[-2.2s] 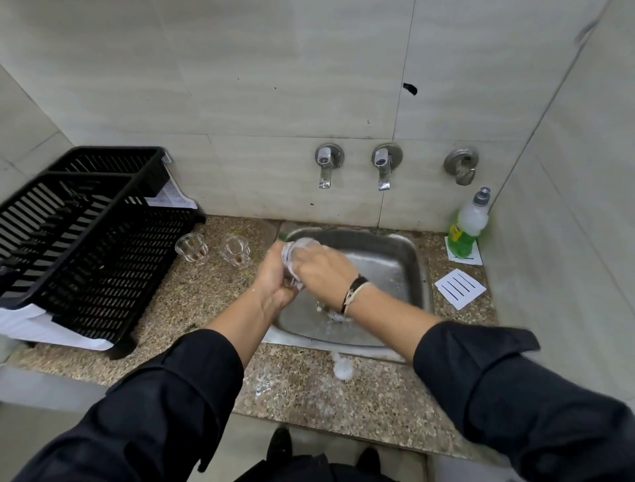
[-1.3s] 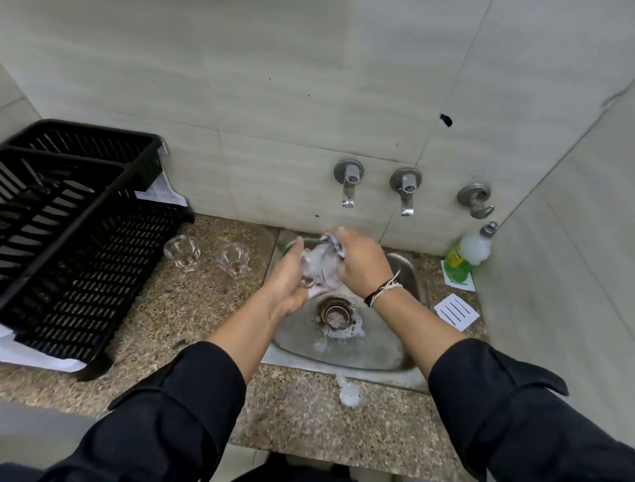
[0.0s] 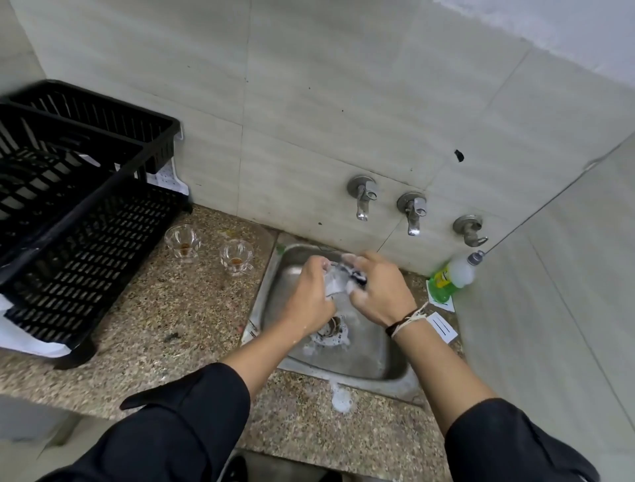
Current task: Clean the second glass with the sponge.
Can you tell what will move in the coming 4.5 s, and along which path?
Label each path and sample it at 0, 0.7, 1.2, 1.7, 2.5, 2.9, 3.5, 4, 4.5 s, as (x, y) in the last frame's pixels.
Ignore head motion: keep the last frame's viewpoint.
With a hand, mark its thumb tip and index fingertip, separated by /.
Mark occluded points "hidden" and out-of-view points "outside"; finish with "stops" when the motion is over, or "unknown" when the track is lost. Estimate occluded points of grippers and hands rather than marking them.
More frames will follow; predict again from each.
clear glass cup: (334, 279) (325, 274) (335, 274) (317, 272) (306, 289) (313, 292) (318, 275) (326, 290) (311, 274)
dark scrub sponge: (355, 276) (349, 274) (366, 256) (328, 267) (352, 271) (343, 269) (342, 286) (350, 282) (340, 287)
left hand: (331, 298)/(328, 265) (320, 290)/(315, 256) (330, 293)/(325, 248) (310, 288)/(308, 259) (320, 274)/(324, 271) (329, 282)/(334, 277) (310, 281)/(319, 269) (329, 278)/(325, 268) (317, 293)/(322, 288)
right hand: (348, 282)/(342, 260) (346, 283)/(344, 280) (344, 262)/(364, 264) (329, 272)/(328, 260) (350, 279)/(336, 268) (337, 276)/(326, 272) (318, 297)/(335, 275) (338, 287)/(340, 281) (323, 284)/(329, 289)

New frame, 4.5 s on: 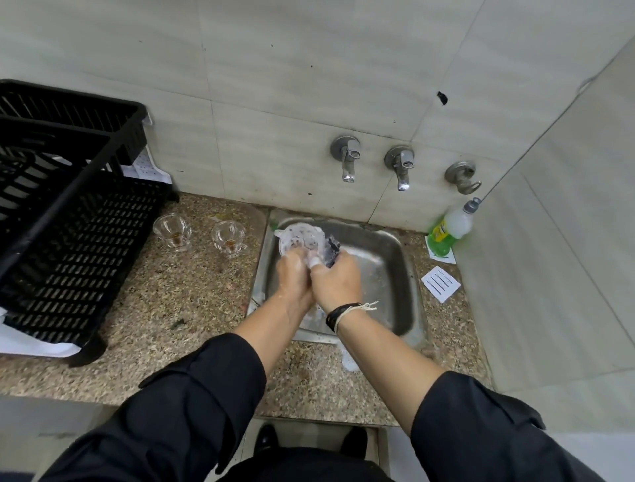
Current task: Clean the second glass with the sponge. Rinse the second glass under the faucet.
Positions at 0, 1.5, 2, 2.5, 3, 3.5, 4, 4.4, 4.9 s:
clear glass cup: (302, 244) (308, 230) (350, 251) (371, 247) (378, 219) (379, 212) (388, 221) (371, 216) (367, 217)
dark scrub sponge: (330, 250) (336, 260) (437, 277) (446, 280) (453, 268) stops
left hand: (311, 261)/(315, 256) (304, 241)/(309, 233) (353, 262)/(347, 254) (377, 255)/(369, 252) (384, 221)/(376, 221) (383, 214)/(378, 217) (390, 212)/(396, 220) (374, 192)/(382, 209) (360, 195)/(373, 212)
right hand: (314, 250)/(320, 255) (322, 251)/(322, 253) (441, 279)/(441, 271) (453, 283)/(459, 288) (396, 156)/(414, 166) (421, 161)/(406, 155) (393, 235)/(385, 230) (374, 222)/(370, 214) (374, 205)/(371, 201)

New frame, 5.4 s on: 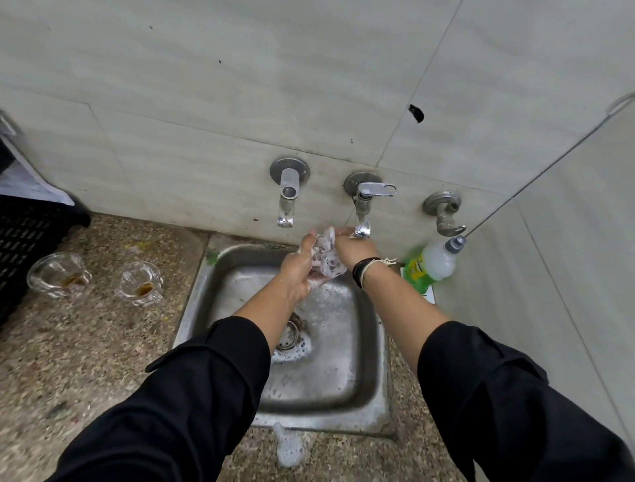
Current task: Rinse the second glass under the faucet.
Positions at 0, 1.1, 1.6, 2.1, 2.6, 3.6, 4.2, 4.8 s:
clear glass cup: (326, 255) (346, 255) (351, 263) (347, 263) (343, 263) (343, 255) (325, 238) (324, 240)
left hand: (318, 233)/(328, 251) (330, 242)/(341, 254) (357, 246)/(343, 253) (345, 237)/(338, 248) (344, 251)/(347, 256) (344, 240)/(351, 244) (311, 227)/(326, 237) (312, 226)/(325, 235)
right hand: (342, 237)/(336, 239) (338, 267)/(357, 244) (349, 276)/(358, 252) (344, 280)/(350, 255) (350, 282)/(346, 251) (344, 276)/(353, 253) (341, 262)/(336, 241) (354, 272)/(344, 257)

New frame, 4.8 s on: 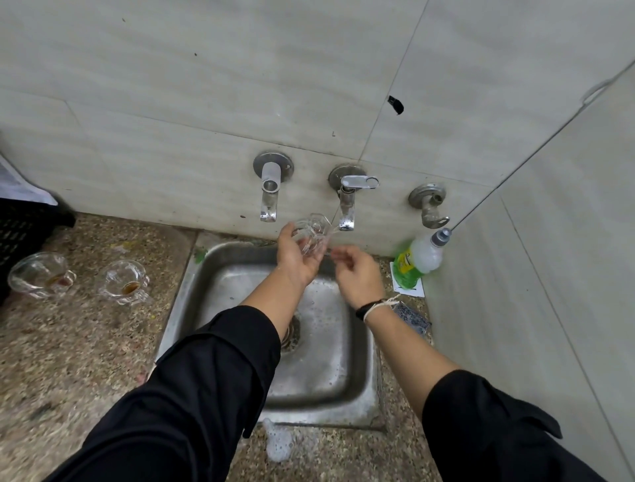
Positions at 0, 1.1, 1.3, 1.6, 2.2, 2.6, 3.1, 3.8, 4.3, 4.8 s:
clear glass cup: (312, 236) (324, 251) (323, 251) (321, 241) (331, 247) (321, 239) (324, 242) (326, 238) (324, 237) (326, 242)
left hand: (299, 221)/(312, 231) (341, 255)/(329, 236) (340, 270)/(330, 237) (332, 270)/(326, 234) (343, 271)/(330, 237) (336, 263)/(324, 230) (340, 267)/(327, 232) (338, 264)/(327, 230) (339, 263)/(327, 228) (339, 268)/(326, 234)
right hand: (341, 266)/(331, 251) (324, 278)/(337, 238) (336, 272)/(337, 240) (332, 287)/(322, 265) (338, 268)/(325, 246) (341, 271)/(328, 258) (347, 277)/(327, 259) (349, 274)/(333, 261) (340, 272)/(323, 259) (339, 276)/(329, 263)

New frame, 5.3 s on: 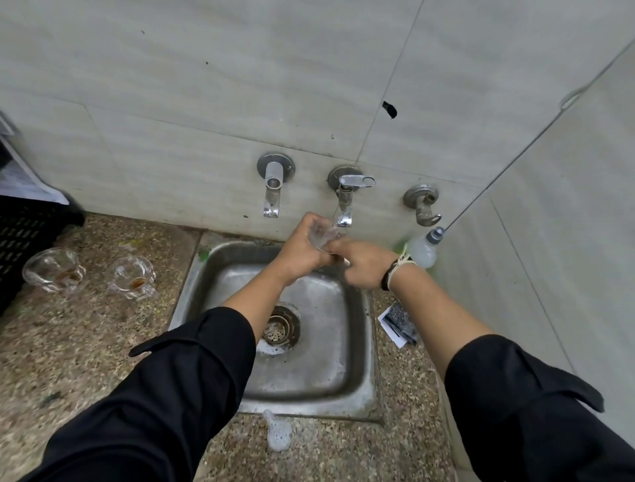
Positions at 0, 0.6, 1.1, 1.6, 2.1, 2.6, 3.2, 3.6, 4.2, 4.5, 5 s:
clear glass cup: (326, 237) (323, 240) (302, 234) (315, 238) (321, 245) (334, 249) (332, 248) (332, 237) (330, 247) (330, 242) (320, 245)
left hand: (338, 262)/(328, 229) (311, 221)/(325, 235) (298, 230)/(314, 228) (306, 226)/(320, 229) (309, 224)/(316, 227) (331, 230)/(331, 229) (334, 225)/(331, 237) (340, 225)/(337, 225) (333, 230)/(329, 235) (340, 226)/(334, 236) (327, 237)/(329, 232)
right hand: (343, 273)/(330, 261) (324, 237)/(333, 240) (313, 250)/(308, 222) (317, 226)/(324, 240) (329, 221)/(332, 241) (347, 231)/(339, 245) (330, 258)/(340, 248) (323, 259)/(340, 250) (315, 263)/(331, 254) (334, 263)/(326, 246) (328, 234)/(332, 246)

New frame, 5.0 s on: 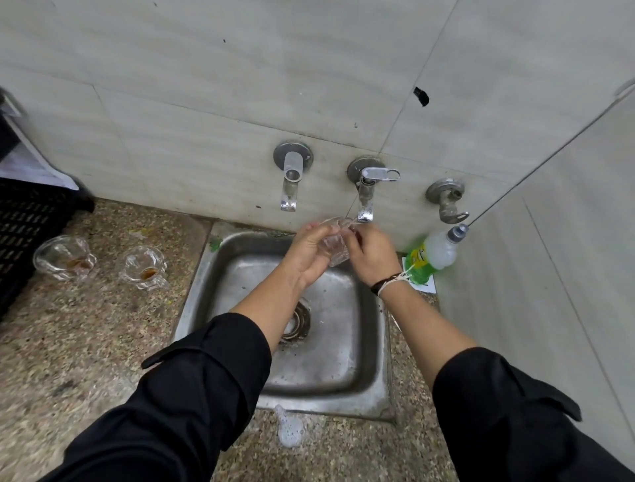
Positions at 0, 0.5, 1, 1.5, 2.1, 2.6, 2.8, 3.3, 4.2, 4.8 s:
clear glass cup: (337, 241) (323, 246) (329, 242) (345, 244) (340, 236) (342, 234) (340, 232) (334, 225) (343, 232) (346, 235)
left hand: (345, 232)/(346, 226) (333, 227)/(337, 231) (348, 237)/(332, 228) (344, 270)/(343, 234) (349, 260)/(341, 222) (351, 259)/(340, 221) (343, 258)/(336, 222) (337, 255)/(337, 216) (344, 257)/(346, 223) (343, 219)/(351, 230)
right hand: (346, 229)/(349, 241) (336, 237)/(331, 237) (348, 232)/(344, 241) (347, 285)/(343, 269) (352, 270)/(338, 251) (350, 265)/(337, 245) (357, 271)/(338, 251) (353, 271)/(327, 242) (338, 275)/(318, 253) (333, 247)/(346, 227)

